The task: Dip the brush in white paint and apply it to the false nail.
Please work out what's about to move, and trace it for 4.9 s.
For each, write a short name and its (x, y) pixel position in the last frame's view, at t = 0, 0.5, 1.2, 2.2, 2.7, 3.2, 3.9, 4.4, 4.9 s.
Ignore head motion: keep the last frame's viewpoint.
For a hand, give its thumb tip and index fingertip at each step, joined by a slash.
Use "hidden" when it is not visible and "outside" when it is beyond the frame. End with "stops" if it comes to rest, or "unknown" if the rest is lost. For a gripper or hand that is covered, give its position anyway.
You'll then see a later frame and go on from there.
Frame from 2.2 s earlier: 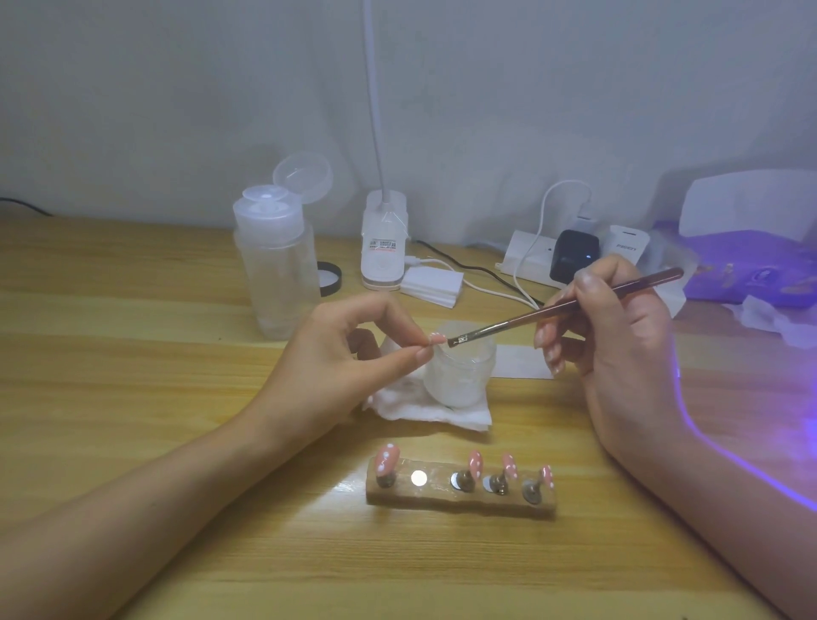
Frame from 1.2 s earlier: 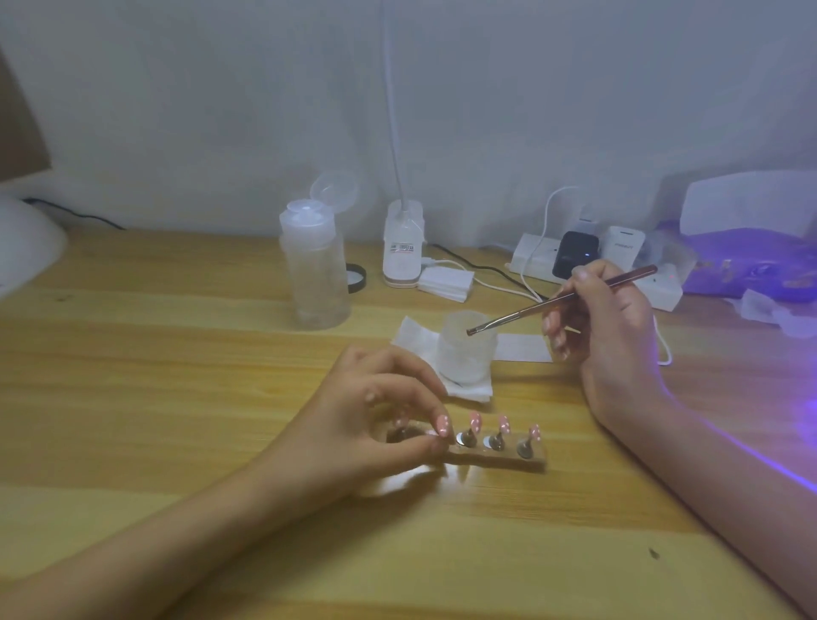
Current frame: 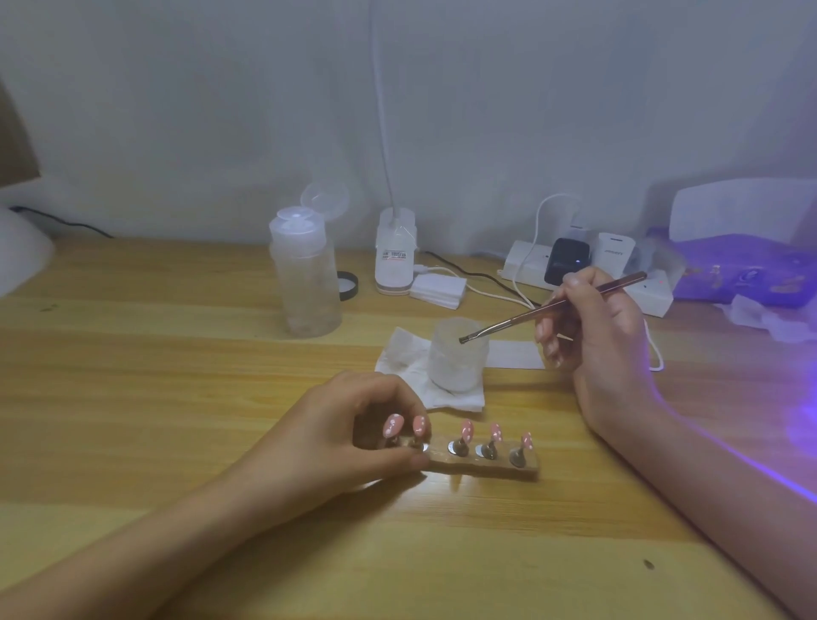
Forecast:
thin brown-handled nail brush: (553, 307) (549, 308) (556, 303) (529, 303) (544, 305) (532, 303) (539, 302) (526, 307) (539, 304)
pink polka-dot false nail on metal peg: (420, 430) (409, 440) hidden (409, 443) stops
pink polka-dot false nail on metal peg: (466, 436) (466, 436) (468, 444) (431, 305) (437, 330) stops
left hand: (437, 462)/(430, 432) (441, 472)/(432, 422) (478, 435)/(467, 440) (426, 312)/(430, 311) (430, 332)/(422, 329) (427, 339)/(423, 338) (429, 341)/(426, 337) (429, 342)/(422, 341) (432, 342)/(420, 347)
right hand: (566, 275)/(565, 304) (561, 276)/(563, 304) (571, 271)/(569, 298) (525, 273)/(529, 304) (557, 275)/(556, 302) (552, 269)/(545, 297) (553, 268)/(555, 298) (539, 271)/(542, 301) (554, 271)/(553, 299)

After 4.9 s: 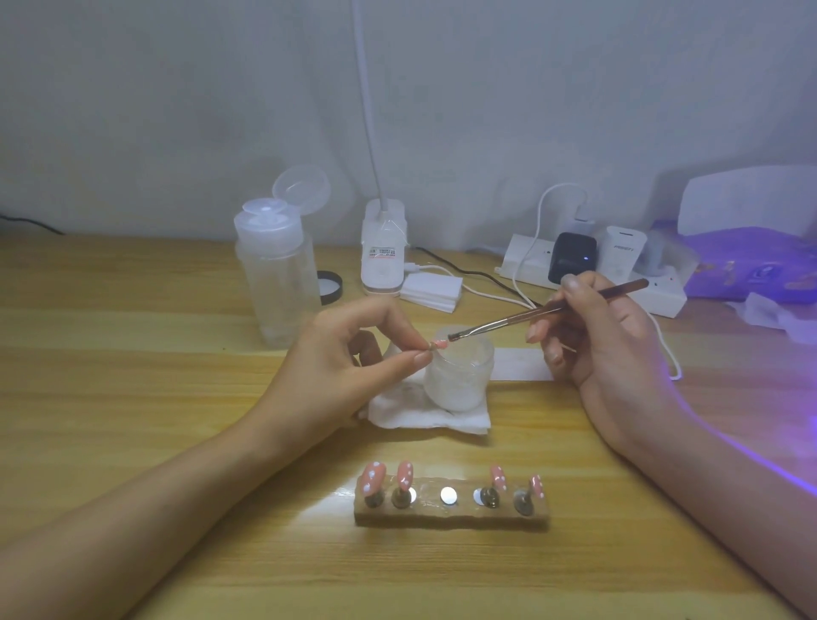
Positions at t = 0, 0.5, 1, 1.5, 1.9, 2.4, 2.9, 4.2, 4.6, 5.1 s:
pink polka-dot false nail on metal peg: (438, 345) (436, 346) (437, 345) (440, 352) (440, 353) (439, 352) (438, 349) (515, 485) (470, 489) (454, 484)
left hand: (428, 355)/(414, 361) (426, 360)/(411, 363) (429, 360)/(412, 363) (424, 359)/(415, 359) (430, 360)/(419, 360) (429, 357)/(418, 359) (426, 357)/(419, 359) (529, 525)/(526, 506) (479, 515)/(478, 502) (477, 509)/(478, 483)
right hand: (566, 271)/(565, 304) (565, 266)/(567, 302) (566, 270)/(566, 305) (586, 261)/(578, 298) (558, 271)/(548, 304) (557, 274)/(561, 309) (567, 275)/(574, 307) stops

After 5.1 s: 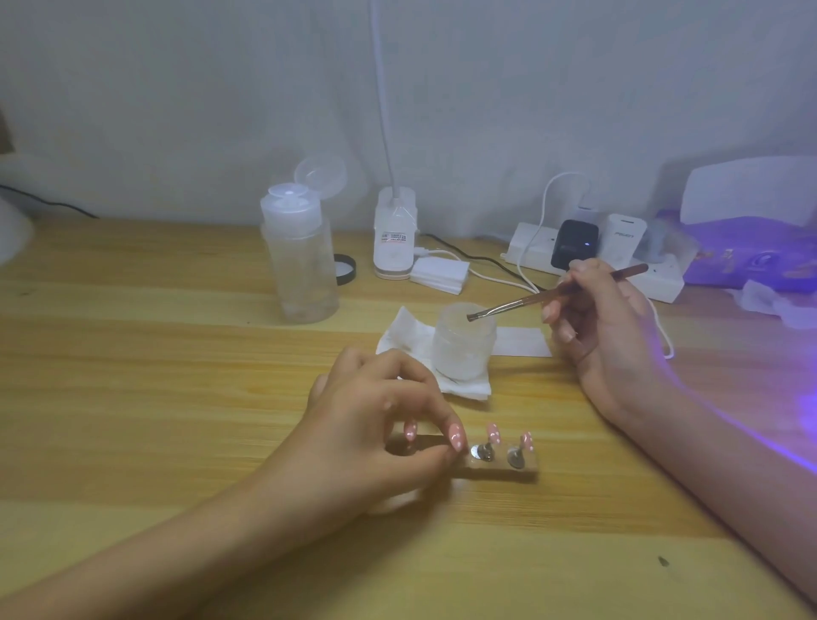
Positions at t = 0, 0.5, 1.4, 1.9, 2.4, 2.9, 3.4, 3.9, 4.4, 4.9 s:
thin brown-handled nail brush: (558, 293) (558, 294) (558, 293) (559, 292) (573, 287) (546, 296) (544, 289) (556, 285) (538, 287) (546, 285)
pink polka-dot false nail on metal peg: (492, 438) (492, 438) (492, 438) (483, 441) (500, 374) (414, 259) (422, 285) (440, 310) (445, 318) (447, 318)
left hand: (475, 457)/(477, 437) (460, 458)/(465, 445) (471, 469)/(454, 440) (481, 460)/(475, 456) (510, 374)/(514, 380) (416, 271)/(417, 271) (423, 295)/(423, 294) (435, 320)/(423, 323) (438, 328)/(427, 329) (437, 327)/(428, 328)
right hand: (570, 258)/(571, 283) (570, 259)/(569, 282) (572, 261)/(569, 285) (571, 259)/(570, 282) (582, 253)/(580, 281) (533, 263)/(532, 296) (550, 250)/(540, 289) (566, 252)/(577, 283) (555, 257)/(563, 286) (557, 254)/(567, 282)

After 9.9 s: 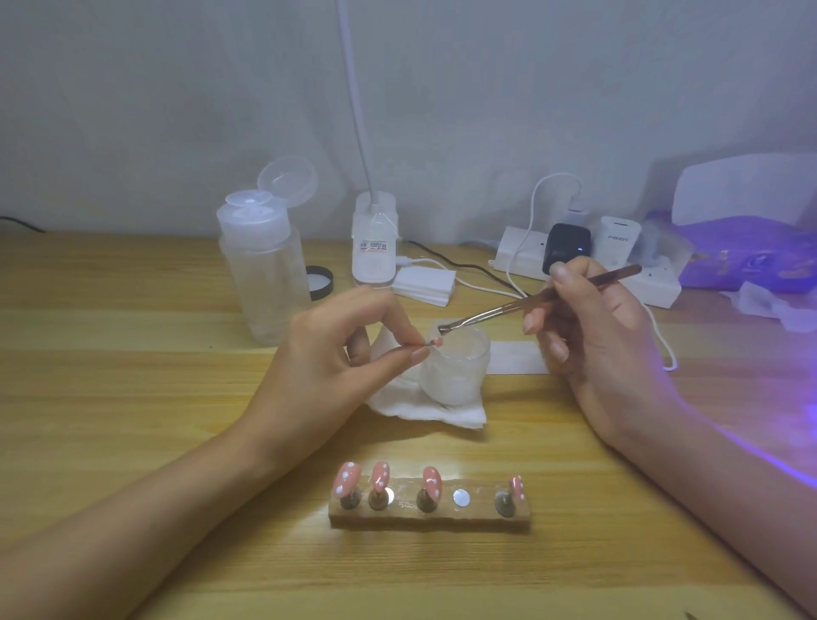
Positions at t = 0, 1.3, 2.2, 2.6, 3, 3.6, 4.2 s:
thin brown-handled nail brush: (540, 298) (544, 301) (549, 298) (541, 301) (542, 302) (543, 307) (591, 292)
right hand: (552, 262)/(564, 294) (554, 263)/(568, 294) (562, 261)/(574, 294) (555, 262)/(565, 296) (550, 266)/(563, 296) (549, 270)/(562, 298) (599, 263)/(613, 285)

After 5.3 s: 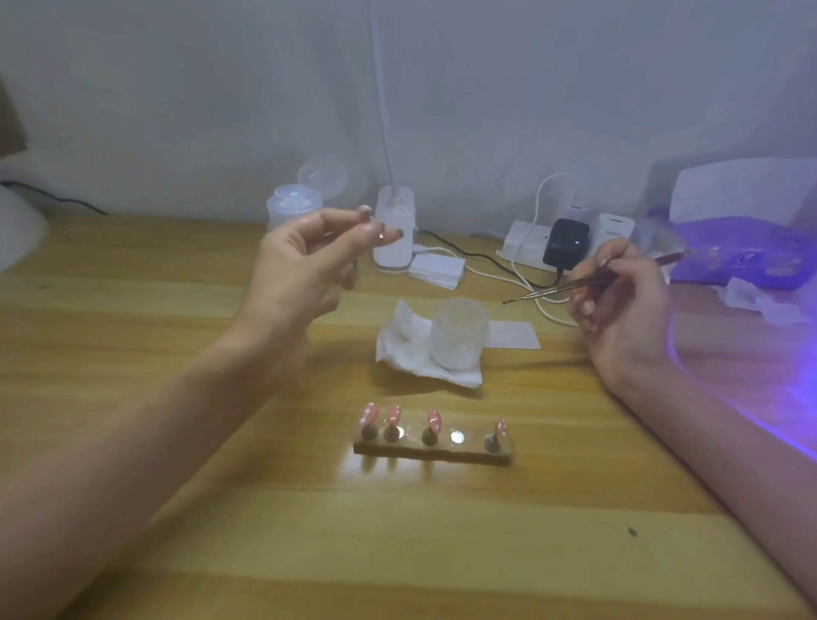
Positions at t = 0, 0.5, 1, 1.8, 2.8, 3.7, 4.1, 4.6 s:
thin brown-handled nail brush: (594, 280) (585, 283) (581, 284) (580, 270) (522, 283) (530, 283) stops
pink polka-dot false nail on metal peg: (387, 235) (503, 449) (465, 422) stops
pink polka-dot false nail on metal peg: (498, 432) (498, 432) (498, 432) (527, 419) (427, 296) (440, 310) stops
left hand: (382, 221)/(375, 224) (518, 454)/(499, 442) (469, 431)/(465, 427) (536, 408)/(526, 414) (423, 306)/(427, 302) (429, 316)/(425, 318) stops
right hand: (600, 268)/(608, 265) (594, 274)/(595, 264) (588, 276)/(588, 268) (590, 252)/(590, 256) (507, 261)/(519, 287) (546, 252)/(545, 277) stops

